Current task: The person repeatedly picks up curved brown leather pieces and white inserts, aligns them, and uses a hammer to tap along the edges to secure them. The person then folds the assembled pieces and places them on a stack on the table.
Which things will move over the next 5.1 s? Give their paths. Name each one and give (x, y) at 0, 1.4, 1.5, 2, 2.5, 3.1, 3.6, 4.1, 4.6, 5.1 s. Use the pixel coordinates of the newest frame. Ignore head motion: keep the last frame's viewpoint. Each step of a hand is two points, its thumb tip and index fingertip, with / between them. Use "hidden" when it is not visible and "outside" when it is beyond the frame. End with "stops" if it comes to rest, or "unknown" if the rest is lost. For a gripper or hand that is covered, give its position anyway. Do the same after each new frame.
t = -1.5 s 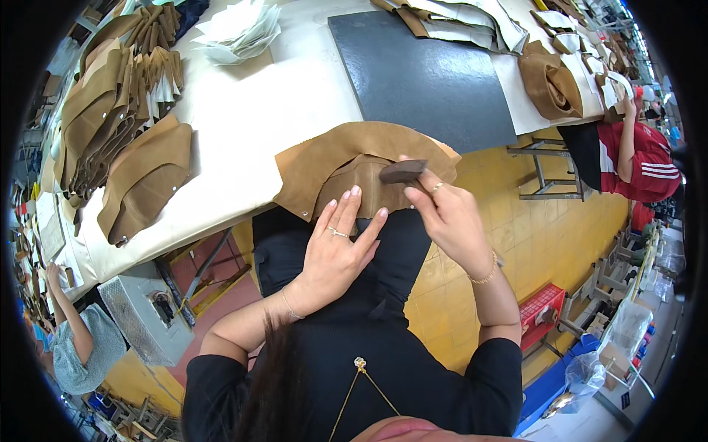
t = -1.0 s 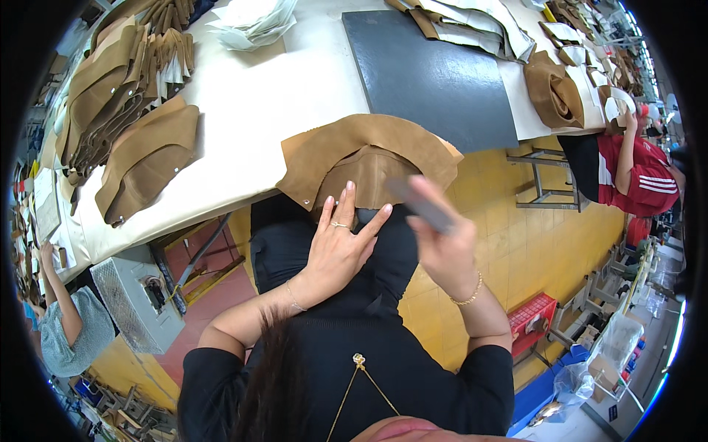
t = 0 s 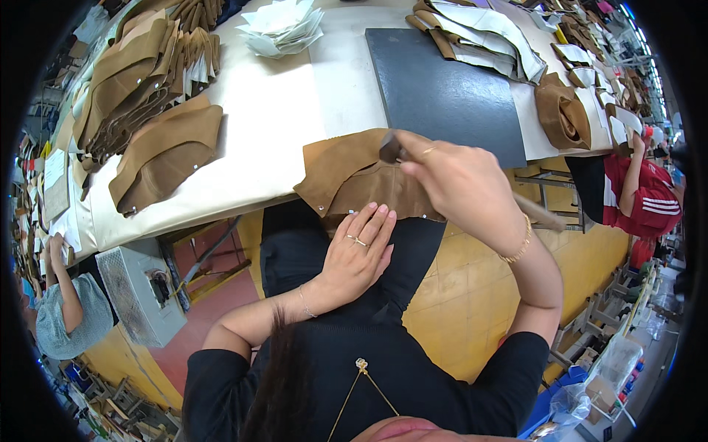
curved brown leather piece: (367, 172) (385, 168) (390, 168) (379, 178) (385, 173) (155, 157) stops
wooden-handled hammer: (465, 180) (472, 127) stops
left hand: (385, 250)/(394, 213) (385, 203)/(382, 159) (379, 205)/(379, 163) (350, 247)/(354, 212) (296, 180)/(308, 175) (112, 210)/(108, 212) (208, 109)/(208, 115) (293, 63)/(306, 72) (329, 114)/(328, 114) (356, 131)/(349, 111)
right hand: (407, 161)/(398, 133) (438, 124)/(439, 102) (403, 185)/(419, 138) (408, 246)/(385, 239) (494, 198)/(484, 189) (219, 139)/(229, 118) (331, 160)/(330, 148) (317, 178)/(314, 166) (315, 182)/(312, 169) (309, 189)/(313, 179)

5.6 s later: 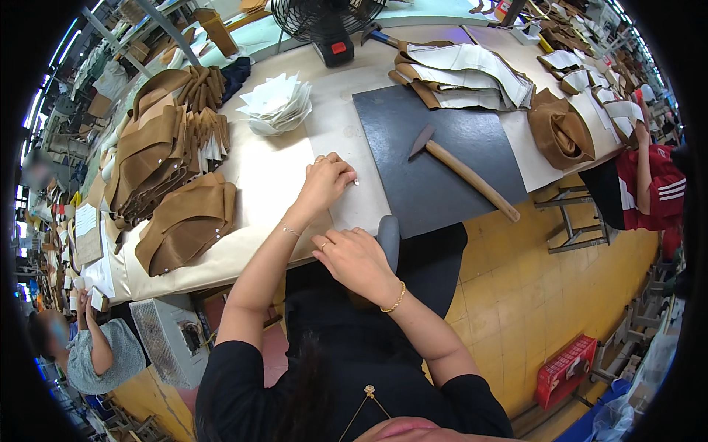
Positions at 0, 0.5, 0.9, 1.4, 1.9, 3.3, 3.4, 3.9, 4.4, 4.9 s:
wooden-handled hammer: (467, 175) (467, 175) (467, 175) (467, 175) (467, 175) (467, 175) (469, 176) (473, 178) (456, 278) (498, 234)
white insert: hidden hidden (302, 96) (128, 204) hidden (149, 328) stops
white-lined brown leather piece: hidden hidden hidden hidden hidden (465, 65) (454, 57) (522, 35) (439, 171) (427, 177)
left hand: (352, 175)/(349, 173) (261, 81)/(253, 68) (298, 103)/(286, 86) (120, 214)/(120, 206) (143, 325)/(135, 327) (408, 63)/(397, 48) (386, 42)/(370, 40) outside (354, 153)/(365, 138) (439, 165)/(440, 148)
right hand: (318, 253)/(320, 243) (317, 256)/(316, 243) (320, 252)/(321, 242) (321, 252)/(322, 241) (330, 249)/(332, 239) (425, 172)/(442, 148) (413, 165)/(429, 141) (424, 165)/(438, 146) (439, 255)/(439, 247) (503, 204)/(513, 182)

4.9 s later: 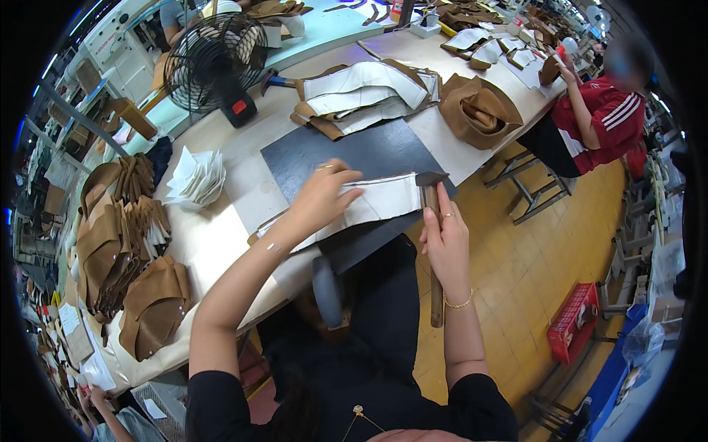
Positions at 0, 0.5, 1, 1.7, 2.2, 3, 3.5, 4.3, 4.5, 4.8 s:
wooden-handled hammer: (434, 241) (438, 233) (443, 219) (431, 225) (423, 221) (409, 235) (403, 237) (387, 244) (382, 237) (385, 244)
white-lined brown leather piece: (352, 207) (359, 218) (361, 220) (356, 219) (352, 219) (347, 224) stops
left hand: (358, 192)/(356, 175) (400, 188)/(403, 179) (399, 191)/(401, 188) (387, 192)/(387, 186) (378, 198)/(379, 188) (370, 197)/(369, 190) (362, 199)/(357, 194) (348, 210)/(346, 209) (348, 209)/(344, 207) (344, 212)/(339, 207)
right hand: (430, 211)/(436, 184) (429, 202)/(431, 179) (433, 191)/(435, 165) (420, 200)/(422, 172) (414, 198)/(419, 167) (395, 208)/(396, 181) (387, 214)/(388, 184) (376, 216)/(377, 183) (373, 215)/(376, 180) (370, 216)/(371, 183)

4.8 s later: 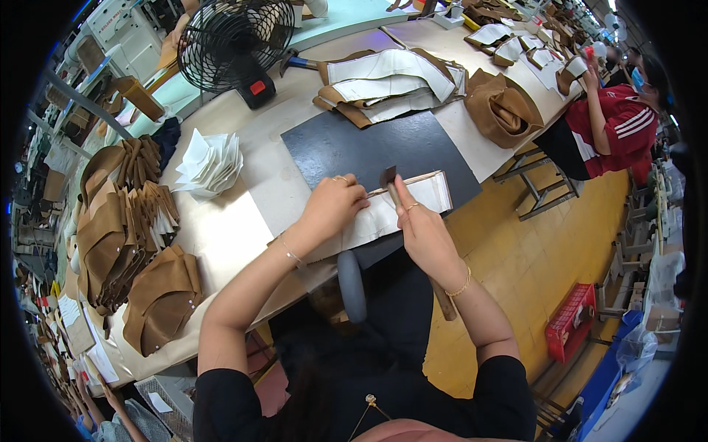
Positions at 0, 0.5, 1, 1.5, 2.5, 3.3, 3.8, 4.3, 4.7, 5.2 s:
wooden-handled hammer: (418, 241) (404, 237) (400, 248) (432, 234) (403, 250) (399, 249) (425, 237) (410, 233) (404, 230) (395, 254)
white-lined brown leather piece: (367, 219) (368, 220) (367, 222) (386, 213) (379, 215) (373, 214) (392, 204) (385, 206) (382, 206) (395, 203)
left hand: (368, 202)/(362, 197) (357, 212)/(355, 204) (358, 211)/(352, 208) (382, 191)/(380, 188) (364, 209)/(363, 201) (350, 215)/(349, 211) (369, 203)/(370, 194) (359, 209)/(362, 200) (353, 214)/(356, 204) (346, 221)/(348, 213)
right hand: (398, 209)/(400, 175) (388, 213)/(391, 175) (384, 218)/(384, 184) (418, 203)/(422, 173) (390, 216)/(393, 180) (384, 219)/(387, 185) (408, 205)/(412, 173) (398, 208)/(402, 170) (388, 211)/(391, 174) (378, 221)/(379, 186)

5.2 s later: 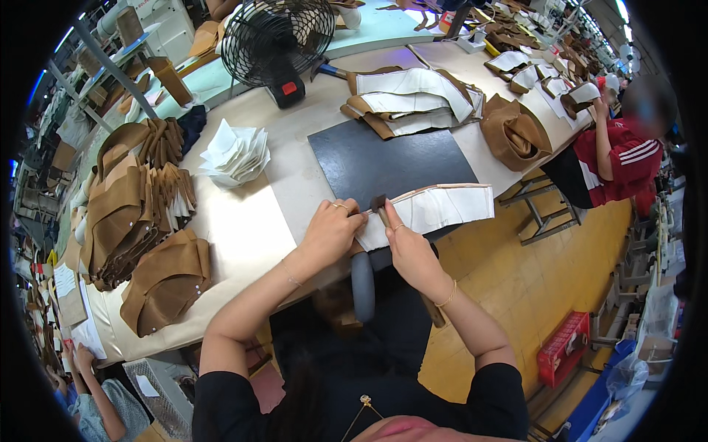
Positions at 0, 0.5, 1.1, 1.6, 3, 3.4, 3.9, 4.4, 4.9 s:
wooden-handled hammer: (406, 257) (409, 259) (407, 255) (411, 256) (368, 160) stops
white insert: (147, 386) (147, 386) (147, 386) (147, 386) (147, 386) (130, 373) (108, 353) (397, 280) (485, 254)
white-lined brown leather piece: (407, 212) (408, 215) (405, 213) (422, 212) stops
left hand: (359, 225)/(362, 218) (356, 228)/(351, 227) (351, 236)/(347, 233) (273, 277)/(272, 272) (124, 360)/(113, 362) (114, 351)/(106, 351) (106, 325)/(104, 315) (385, 241)/(405, 259) (415, 213)/(426, 220)
right hand: (391, 227)/(394, 194) (385, 235)/(385, 200) (380, 228)/(377, 195) (388, 231)/(386, 202) (334, 234)/(329, 222) (333, 234)/(329, 226) (320, 249)/(316, 233) (408, 276)/(416, 255) (504, 250)/(504, 246)

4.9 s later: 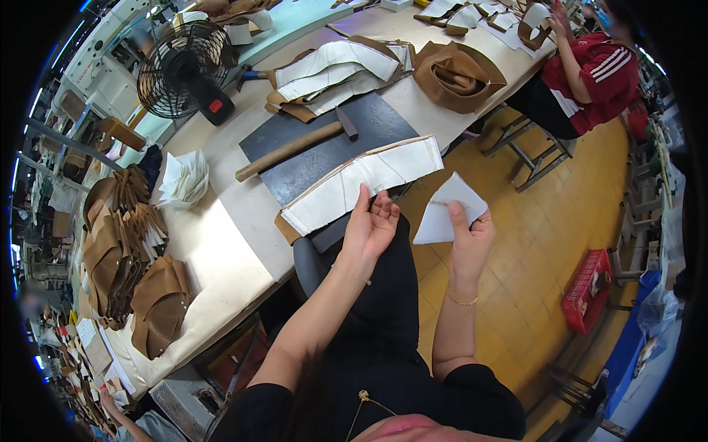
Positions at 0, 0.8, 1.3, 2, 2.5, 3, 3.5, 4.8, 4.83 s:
white insert: (449, 210) (363, 241) (356, 254) (348, 251) (334, 261) (332, 262) (334, 252) (382, 287) (382, 287)
white-lined brown leather piece: (358, 180) (305, 211) (289, 218) (299, 216) (309, 217) (306, 215) (304, 213) (379, 277) (379, 277)
left hand: (358, 185)/(372, 190) (314, 231)/(337, 230) (304, 251)/(341, 248) (335, 254)/(341, 247) (321, 261)/(323, 252) (330, 255)/(333, 237) (329, 248)/(327, 232) (364, 298)/(361, 290) (365, 297)/(362, 289)
right hand: (454, 201)/(456, 197) (349, 236)/(359, 224) (342, 248)/(353, 241) (348, 253)/(355, 243) (349, 234)/(354, 241) (346, 237)/(352, 246) (355, 226)/(354, 241) (326, 256)/(363, 252) (332, 264)/(366, 254)

